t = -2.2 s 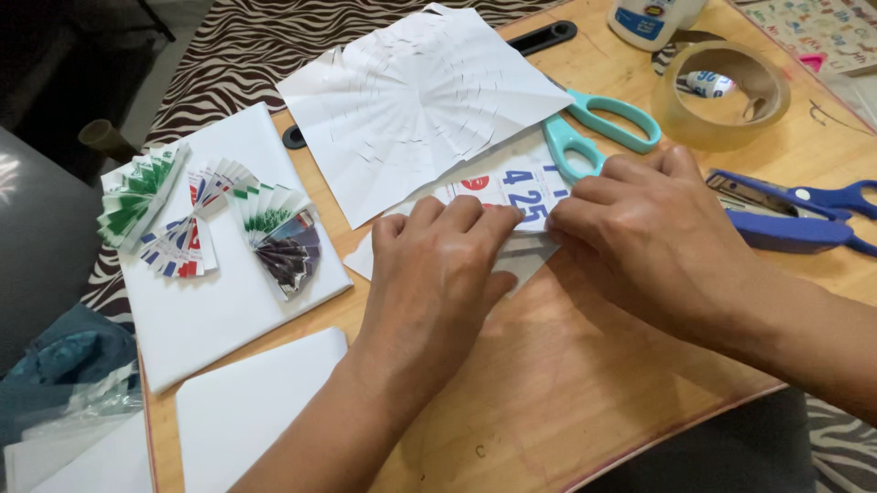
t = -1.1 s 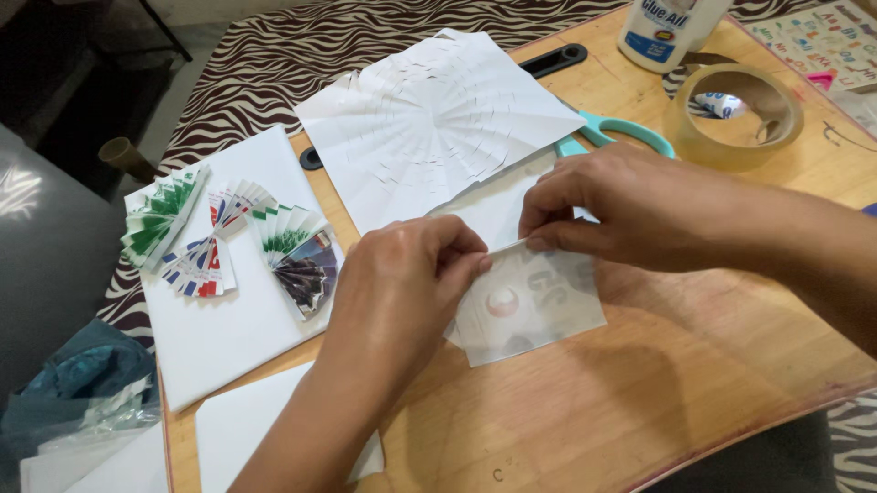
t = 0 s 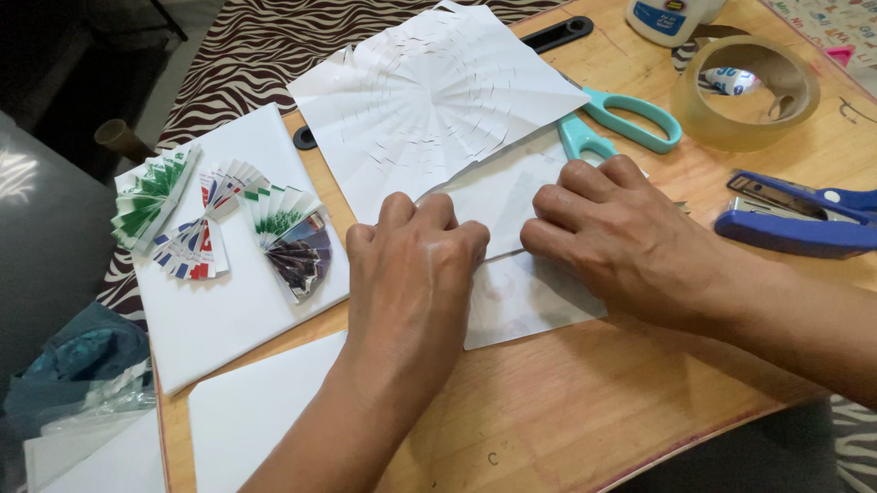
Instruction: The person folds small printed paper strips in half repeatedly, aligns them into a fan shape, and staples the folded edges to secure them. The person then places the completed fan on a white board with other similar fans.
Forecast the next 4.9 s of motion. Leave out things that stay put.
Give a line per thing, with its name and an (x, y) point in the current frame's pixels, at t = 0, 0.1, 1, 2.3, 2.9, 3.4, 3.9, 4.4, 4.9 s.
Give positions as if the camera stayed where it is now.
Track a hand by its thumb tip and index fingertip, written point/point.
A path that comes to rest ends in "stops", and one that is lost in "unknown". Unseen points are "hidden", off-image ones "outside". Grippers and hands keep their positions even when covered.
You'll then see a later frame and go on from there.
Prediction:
printed calendar paper strip: (528, 297) (529, 298) (524, 298) (528, 298) (526, 242) (501, 209) (510, 221) stops
left hand: (458, 257)/(475, 260) (453, 266)/(468, 271) (449, 276)/(435, 309) (484, 250)/(481, 245) (489, 235)/(487, 232) (480, 243)/(494, 232) (484, 262)/(481, 263) (477, 255)/(471, 255) (475, 257)/(475, 240)
right hand: (561, 253)/(545, 244) (557, 256)/(544, 245) (607, 294)/(570, 226) (524, 259)/(542, 246) (543, 227)/(547, 215) (532, 248)/(524, 227) (527, 251)/(537, 237) (525, 240)/(542, 231) (525, 244)/(544, 224)

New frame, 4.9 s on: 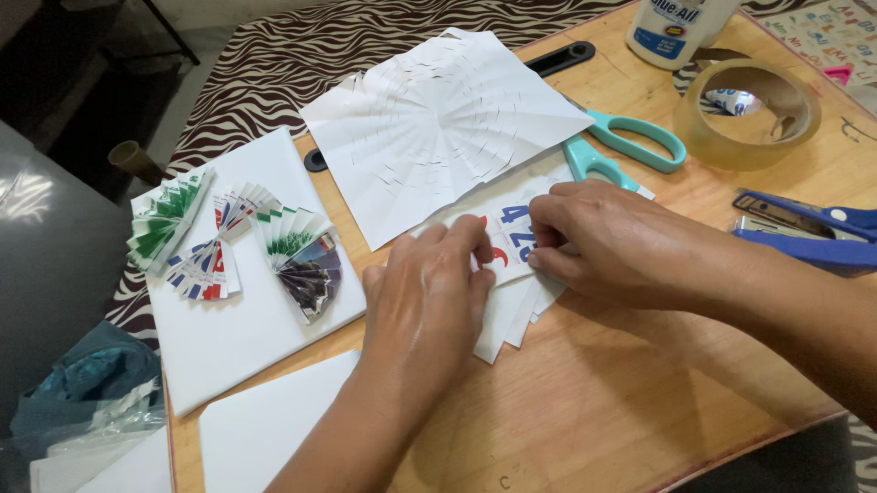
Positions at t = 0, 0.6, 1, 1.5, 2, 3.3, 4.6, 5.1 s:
printed calendar paper strip: (513, 241) (514, 241) (520, 236) (527, 232) (522, 217) (520, 302) (530, 315) (538, 314)
left hand: (483, 274)/(482, 257) (484, 278)/(499, 279) (445, 285)/(467, 285) (504, 276)/(499, 270) (509, 249)/(502, 246) (470, 283)/(479, 271) (479, 330)/(503, 270) (475, 300)/(490, 298)
right hand: (532, 260)/(551, 241) (559, 323)/(549, 261) (588, 304)/(573, 246) (574, 293)/(570, 253) (548, 242)/(556, 229) (566, 292)/(541, 266) (580, 341)/(552, 274) (597, 329)/(577, 266)

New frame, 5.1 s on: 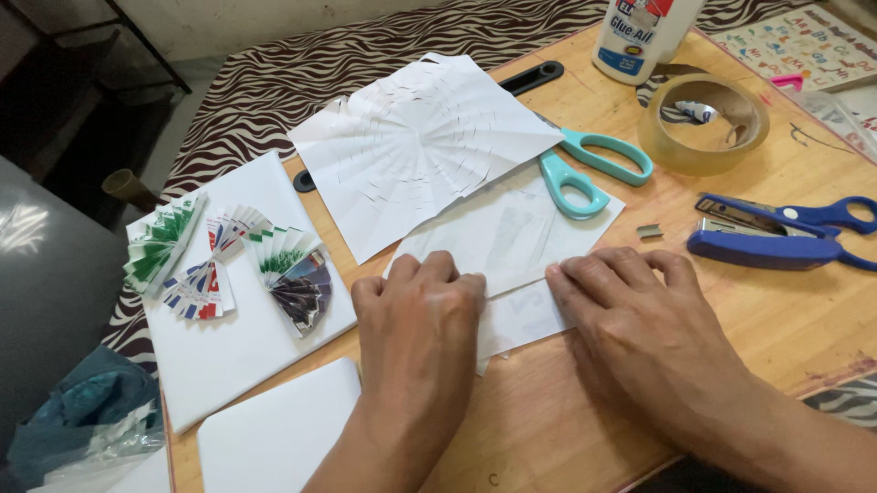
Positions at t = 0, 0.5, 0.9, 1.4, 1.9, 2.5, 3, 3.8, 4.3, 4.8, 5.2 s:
printed calendar paper strip: (518, 315) (505, 320) (511, 307) (475, 209) (503, 261) (506, 260) (510, 261) (513, 264) (512, 266) (512, 265) (509, 255)
left hand: (457, 305)/(471, 301) (477, 304)/(475, 289) (491, 296)/(480, 288) (453, 237)/(451, 228) (474, 304)/(491, 285) (489, 297)/(485, 299) (488, 290)/(478, 296) (487, 287)/(472, 283) (488, 289)/(474, 281) (488, 286)/(475, 279) (481, 287)/(469, 276)
right hand: (575, 326)/(553, 267) (511, 298)/(499, 285) (519, 287)/(522, 285) (515, 224)/(520, 215) (538, 302)/(530, 288) (538, 298)/(538, 283) (534, 286)/(547, 276) (540, 279)/(564, 261) (541, 278)/(565, 264) (536, 276)/(554, 257) (531, 339)/(498, 278)

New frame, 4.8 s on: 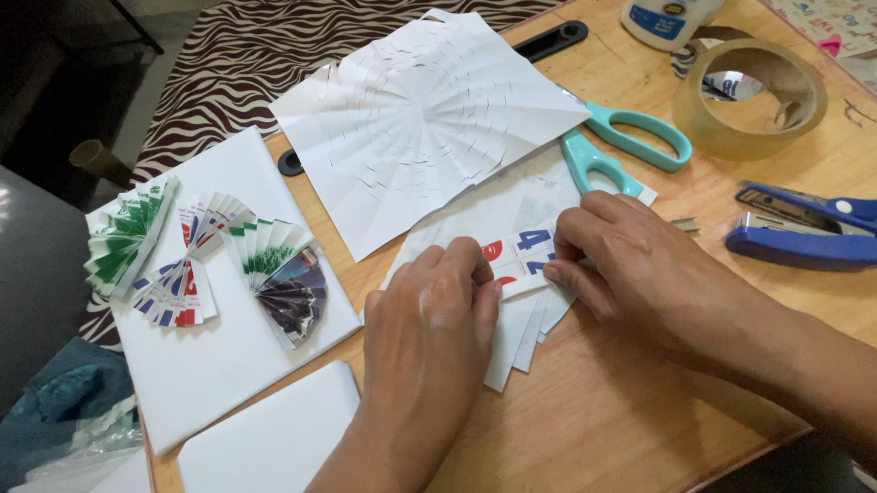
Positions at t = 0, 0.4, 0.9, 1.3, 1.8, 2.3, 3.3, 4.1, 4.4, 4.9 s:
printed calendar paper strip: (521, 262) (518, 253) (522, 261) (523, 257) (523, 250) (526, 253) (549, 311) (515, 313) (518, 320) (534, 322)
left hand: (494, 285)/(481, 278) (488, 286)/(474, 274) (490, 287)/(476, 276) (467, 300)/(500, 281) (501, 290)/(505, 289) (506, 294)/(517, 276) (527, 301)/(508, 298) (465, 301)/(472, 295) (461, 309)/(473, 301) (473, 343)/(500, 290)
right hand: (546, 274)/(565, 252) (540, 343)/(506, 278) (569, 342)/(558, 271) (577, 332)/(561, 271) (561, 297)/(550, 277) (562, 275)/(560, 267) (571, 293)/(585, 285) (587, 305)/(570, 282) (594, 329)/(571, 298) (597, 332)/(569, 286)

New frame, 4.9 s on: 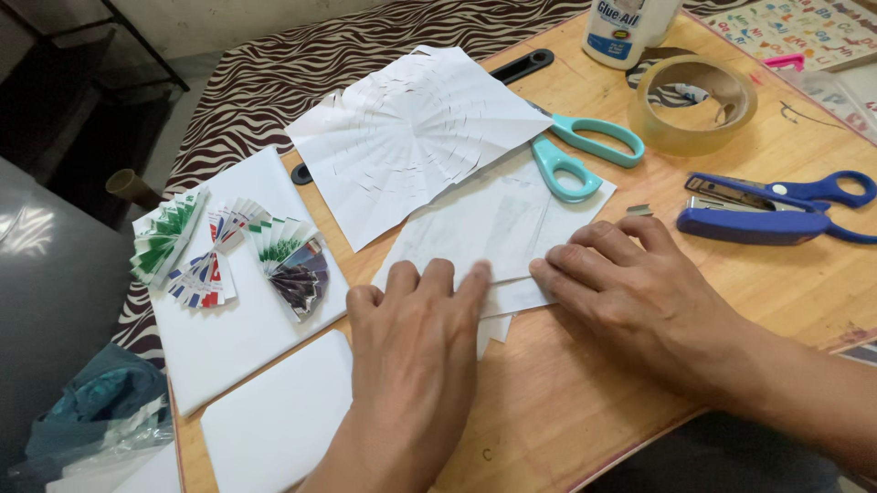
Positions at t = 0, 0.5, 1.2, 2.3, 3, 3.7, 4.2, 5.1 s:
printed calendar paper strip: (510, 296) (503, 302) (505, 294) (514, 281) (504, 236) (515, 270) stops
left hand: (455, 313)/(478, 268) (465, 318)/(488, 265) (457, 274)/(462, 255) (490, 281)/(491, 280) (478, 258)/(486, 250) (494, 282)/(487, 286) (494, 270)/(480, 277) (494, 277)/(478, 274)
right hand: (567, 305)/(542, 265) (547, 332)/(514, 272) (564, 328)/(547, 270) (534, 293)/(540, 278) (535, 251)/(518, 233) (531, 279)/(552, 264) (534, 269)/(564, 261) (525, 346)/(529, 273)

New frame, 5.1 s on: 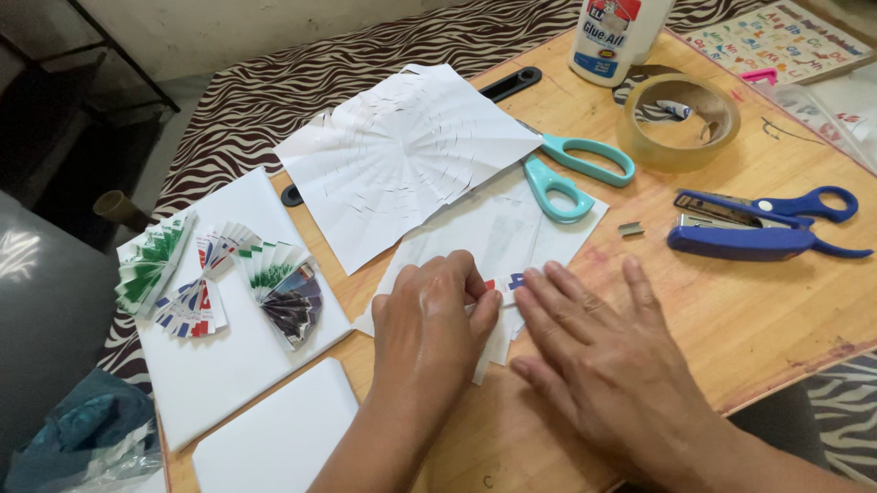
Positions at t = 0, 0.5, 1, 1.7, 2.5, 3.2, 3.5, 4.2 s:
printed calendar paper strip: (507, 288) (495, 289) (514, 280) (510, 283) (498, 295) (498, 309) (498, 312) (508, 314)
left hand: (492, 294)/(475, 291) (438, 310)/(431, 295) (489, 303)/(493, 298) (488, 284)/(488, 283) (471, 301)/(471, 302) (453, 308)/(469, 301) (433, 329)/(454, 319) (454, 351)/(454, 324)
right hand: (524, 363)/(526, 289) (557, 337)/(551, 277) (555, 323)/(544, 286) (541, 296)/(541, 275) (534, 299)/(528, 286) (539, 324)/(549, 315) (548, 329)/(554, 317) (589, 343)/(556, 286)

